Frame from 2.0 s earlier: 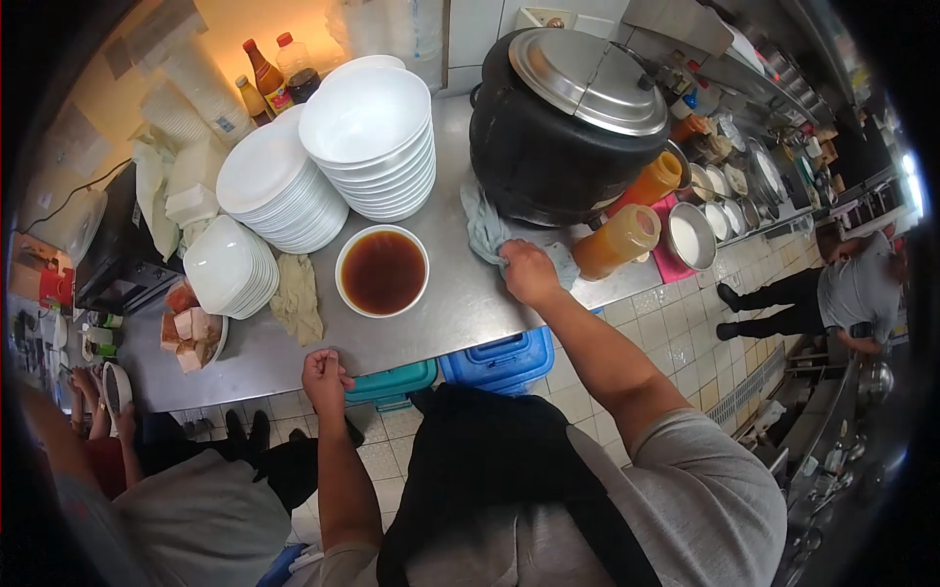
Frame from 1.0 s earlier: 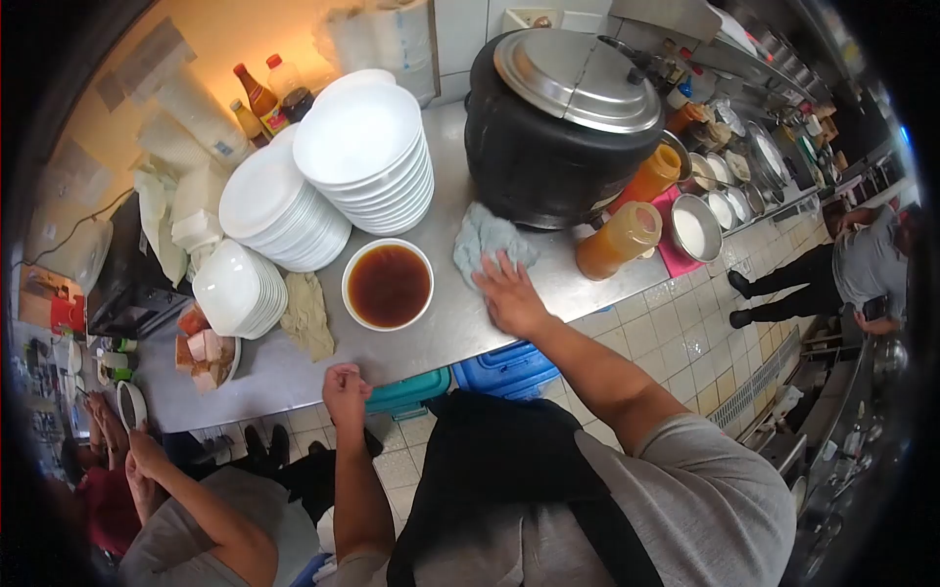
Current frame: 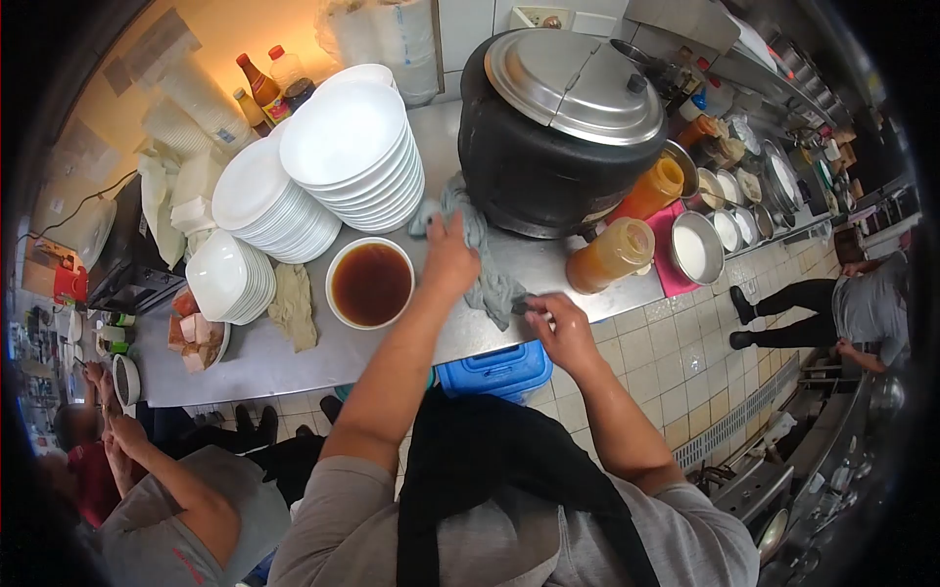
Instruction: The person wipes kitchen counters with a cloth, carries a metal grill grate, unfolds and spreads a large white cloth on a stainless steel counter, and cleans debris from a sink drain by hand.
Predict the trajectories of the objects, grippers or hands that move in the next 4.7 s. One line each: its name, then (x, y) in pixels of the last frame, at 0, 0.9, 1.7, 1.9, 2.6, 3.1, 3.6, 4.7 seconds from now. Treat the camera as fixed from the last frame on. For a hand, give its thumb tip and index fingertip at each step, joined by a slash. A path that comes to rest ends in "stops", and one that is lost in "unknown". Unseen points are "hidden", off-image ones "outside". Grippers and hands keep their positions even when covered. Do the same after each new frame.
light blue-grey cleaning cloth: (477, 261) (475, 231) (457, 237) (457, 237) (451, 219) (476, 241) (460, 226) (516, 363)
left hand: (471, 241)/(450, 211) (478, 219)/(466, 204) (411, 381)/(392, 349) (388, 396)/(372, 370) (359, 423)/(342, 405) (353, 418)/(338, 400) (338, 434)/(327, 421) (392, 495)/(377, 483)
right hand: (534, 317)/(534, 304) (612, 375)/(612, 364) (476, 321)/(471, 292) (452, 315)/(444, 275) (461, 253)/(463, 225) (517, 311)/(523, 287) (477, 265)/(499, 235) (545, 379)/(548, 372)

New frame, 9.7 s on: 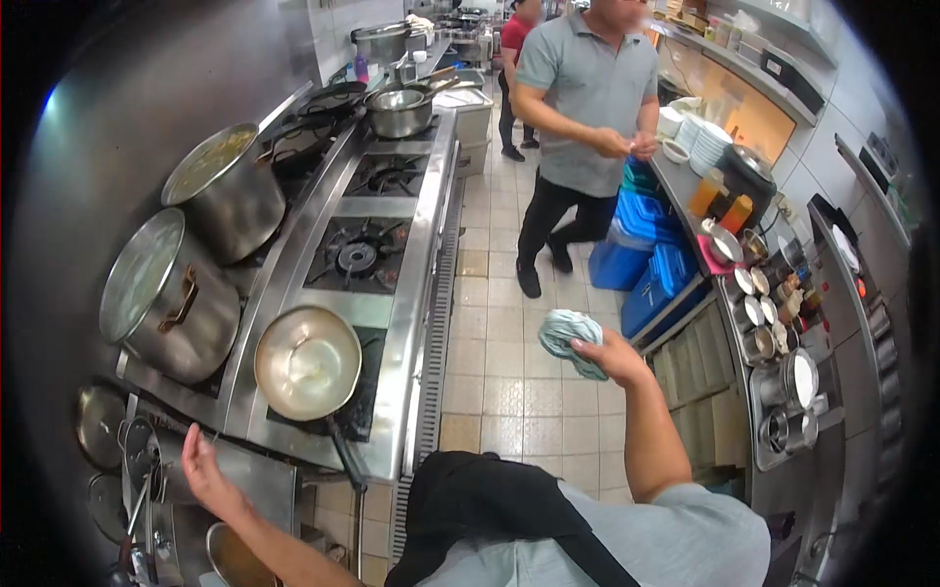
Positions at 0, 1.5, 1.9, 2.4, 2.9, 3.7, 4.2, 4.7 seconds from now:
light blue-grey cleaning cloth: (573, 340) (525, 133) (575, 130) (680, 128) (692, 183) (693, 183) (694, 183) (721, 195)
left hand: (201, 447)/(194, 433) (513, 109)/(506, 108) (539, 122)/(535, 120) (579, 134)/(578, 135) (570, 130)/(568, 131) (543, 136)/(538, 141) (556, 136)/(551, 140) (565, 130)/(561, 133)
right hand: (572, 345)/(568, 338) (564, 169)/(563, 168) (605, 138)/(604, 141) (690, 121)/(694, 122) (710, 175)/(714, 181) (729, 188)/(728, 196) (680, 180)/(689, 185) (706, 192)/(714, 193)

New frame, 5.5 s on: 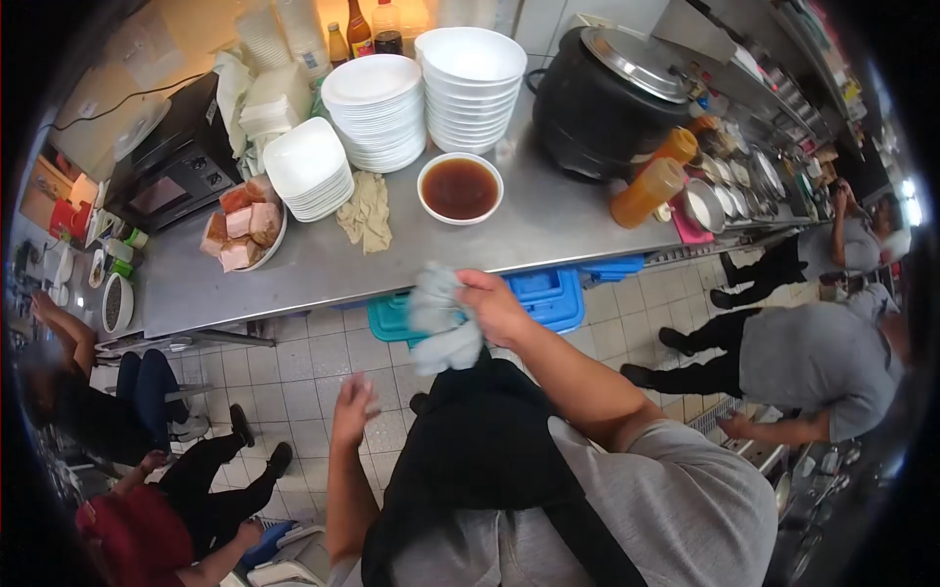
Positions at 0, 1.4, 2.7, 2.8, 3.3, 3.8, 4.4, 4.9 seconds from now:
light blue-grey cleaning cloth: (441, 318) (471, 246) (579, 126) (553, 181) (533, 160) (533, 151) (534, 141) (542, 154)
left hand: (367, 388)/(364, 380) (453, 258)/(442, 252) (453, 361)/(443, 358) (452, 361)/(442, 358) (408, 253)/(395, 242) (403, 245)/(392, 235) stops
right hand: (458, 294)/(443, 284) (531, 248)/(520, 234) (622, 144)/(619, 132) (602, 211)/(600, 200) (520, 180)/(515, 160) (503, 124)/(513, 110) (547, 164)/(546, 154) (495, 81)/(486, 83)

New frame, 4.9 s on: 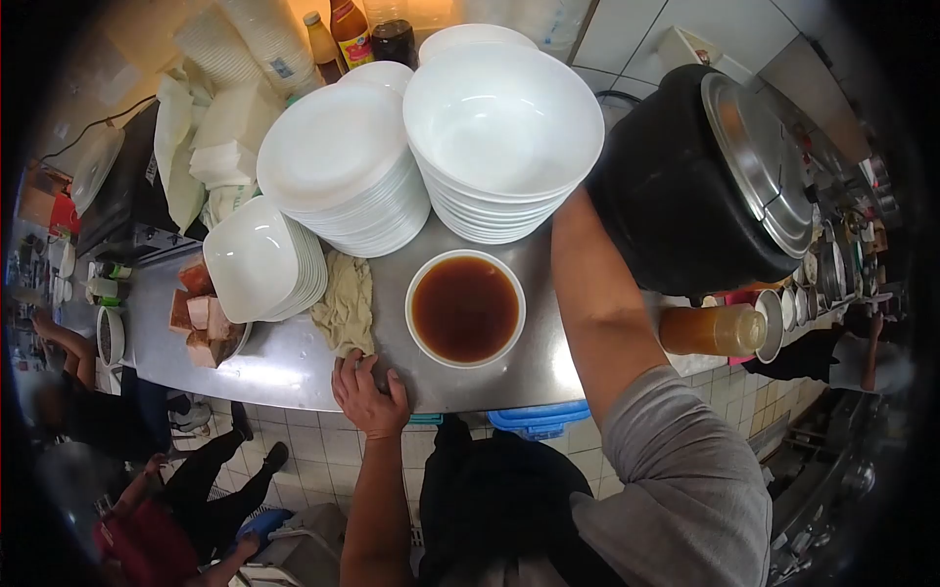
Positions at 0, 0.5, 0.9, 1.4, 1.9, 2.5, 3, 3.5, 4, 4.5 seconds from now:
light blue-grey cleaning cloth: (592, 242) (598, 259) (610, 269) (610, 269) (610, 269) hidden hidden hidden hidden hidden
left hand: (389, 374)/(372, 359) (391, 374)/(375, 359) (391, 376)/(372, 363) (374, 337)/(352, 316) (523, 445)/(520, 442) (602, 412)/(600, 407) (747, 449)/(746, 445) (750, 463)/(748, 458) (780, 444)/(778, 436) (791, 421)/(788, 414)
right hand: (544, 112)/(531, 108) (580, 320)/(606, 292) (621, 368)/(623, 349) (626, 508)/(620, 508) (589, 545)/(590, 542) (604, 559)/(600, 560) (651, 568)/(646, 567) outside (775, 574)/(771, 575) unknown

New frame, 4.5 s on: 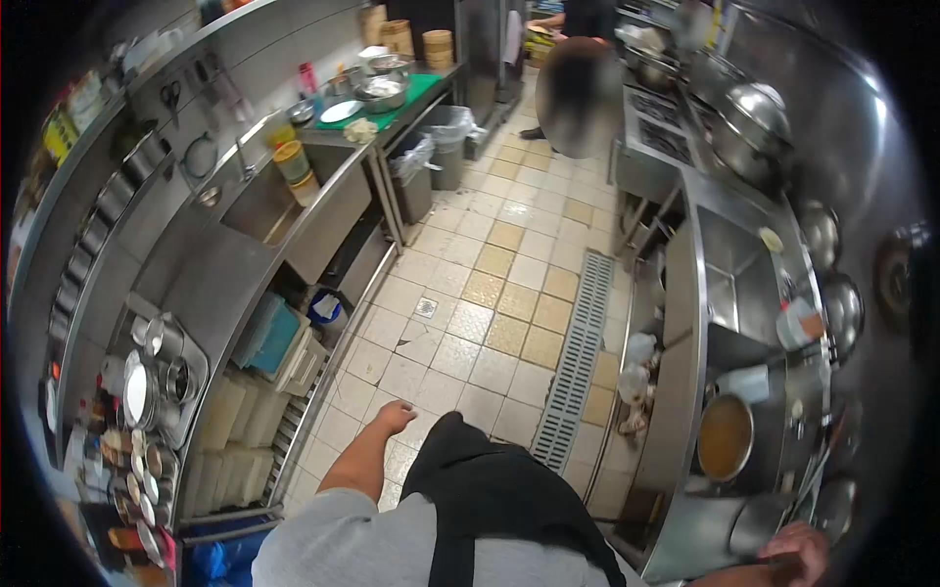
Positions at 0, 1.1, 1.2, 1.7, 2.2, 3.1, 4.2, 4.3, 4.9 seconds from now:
large white cloth: (382, 87) (382, 87) (382, 87) (382, 87) (382, 87) (362, 61) (376, 85) stops
left hand: (417, 419)/(410, 414) (405, 252)/(401, 259) (395, 236)/(394, 243) (362, 97)/(353, 99) (359, 95)/(355, 97) (363, 59)/(352, 62) (394, 192)/(391, 201) (394, 197)/(390, 206) (517, 300)/(527, 301)
right hand: outside/(804, 540) (583, 23)/outside (522, 16)/outside (408, 66)/(411, 66) (398, 65)/(396, 63) (386, 66)/(383, 67) (389, 63)/(386, 60) (378, 58)/(374, 55) (380, 157)/(376, 162)

